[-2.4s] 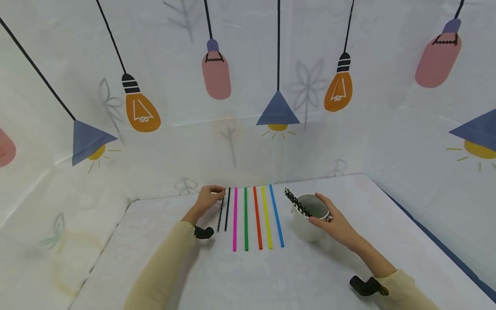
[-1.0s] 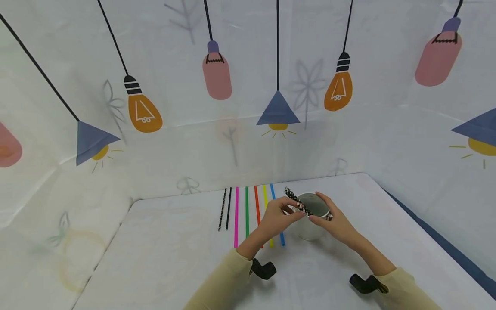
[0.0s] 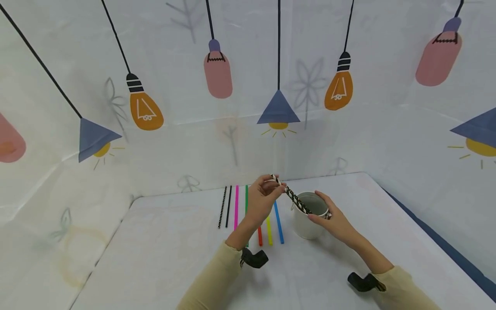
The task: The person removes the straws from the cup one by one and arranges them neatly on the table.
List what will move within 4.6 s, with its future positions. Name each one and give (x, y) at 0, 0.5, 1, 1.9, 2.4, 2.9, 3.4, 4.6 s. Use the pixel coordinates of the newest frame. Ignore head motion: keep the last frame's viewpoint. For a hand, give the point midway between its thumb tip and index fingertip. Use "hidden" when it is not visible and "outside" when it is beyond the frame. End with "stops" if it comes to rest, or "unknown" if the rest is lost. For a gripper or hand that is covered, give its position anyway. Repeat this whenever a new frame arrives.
black and white striped straw: (293, 197) (258, 181) (224, 178) (203, 194) (206, 203) (207, 208) (211, 209) (212, 211)
left hand: (283, 184) (248, 165) (218, 160) (208, 177) (210, 189) (210, 195) (214, 198) (217, 199)

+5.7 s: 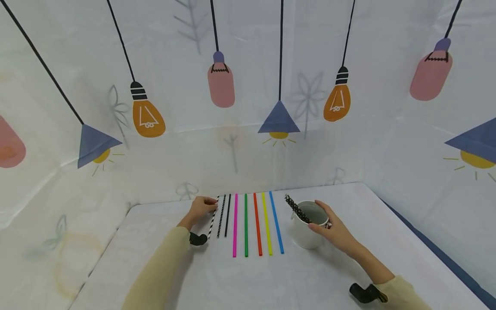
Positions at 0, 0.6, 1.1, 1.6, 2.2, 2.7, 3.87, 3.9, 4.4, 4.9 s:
black straw with fine white pattern: hidden hidden hidden hidden (302, 213) (302, 216) (260, 195) (258, 195) (234, 199) (216, 203)
left hand: (216, 206) (237, 197) (272, 203) (292, 205) (297, 210) (301, 218) (257, 177) (256, 177) (236, 181) (220, 185)

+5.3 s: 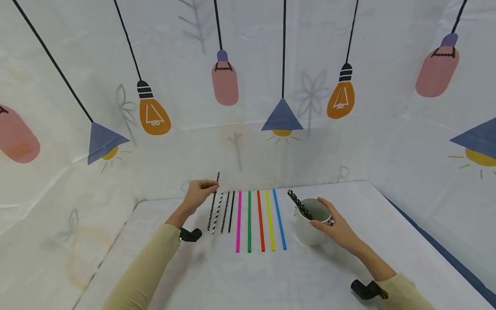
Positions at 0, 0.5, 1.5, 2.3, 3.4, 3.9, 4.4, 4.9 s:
black straw with fine white pattern: (213, 201) (208, 208) (210, 211) (211, 213) stops
left hand: (217, 187) (211, 194) (213, 202) (213, 204) (214, 205) (214, 205) (212, 201) (231, 195)

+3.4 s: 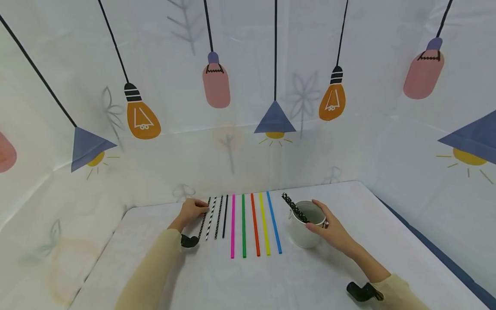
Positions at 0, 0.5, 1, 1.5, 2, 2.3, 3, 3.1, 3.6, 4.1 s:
left hand: (207, 209) (206, 210) (205, 205) (224, 199) (265, 205) (283, 207) (294, 205) (294, 206) (295, 204) (286, 197)

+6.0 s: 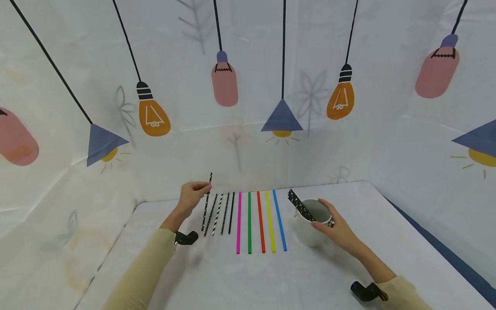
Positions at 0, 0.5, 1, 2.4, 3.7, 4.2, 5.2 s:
black straw with white spots: (207, 201) (202, 207) (201, 213) (205, 214) stops
left hand: (210, 187) (205, 194) (204, 201) (208, 207) (208, 207) (208, 208) (207, 203)

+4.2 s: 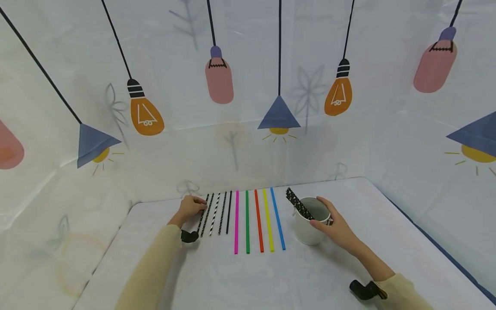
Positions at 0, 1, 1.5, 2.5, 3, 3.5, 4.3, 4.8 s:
black straw with pale speckles: hidden hidden hidden hidden (302, 210) (301, 210) (293, 198) (257, 194)
left hand: (205, 207) (204, 202) (235, 200) (289, 202) (299, 204) (296, 207) (286, 185) (252, 176)

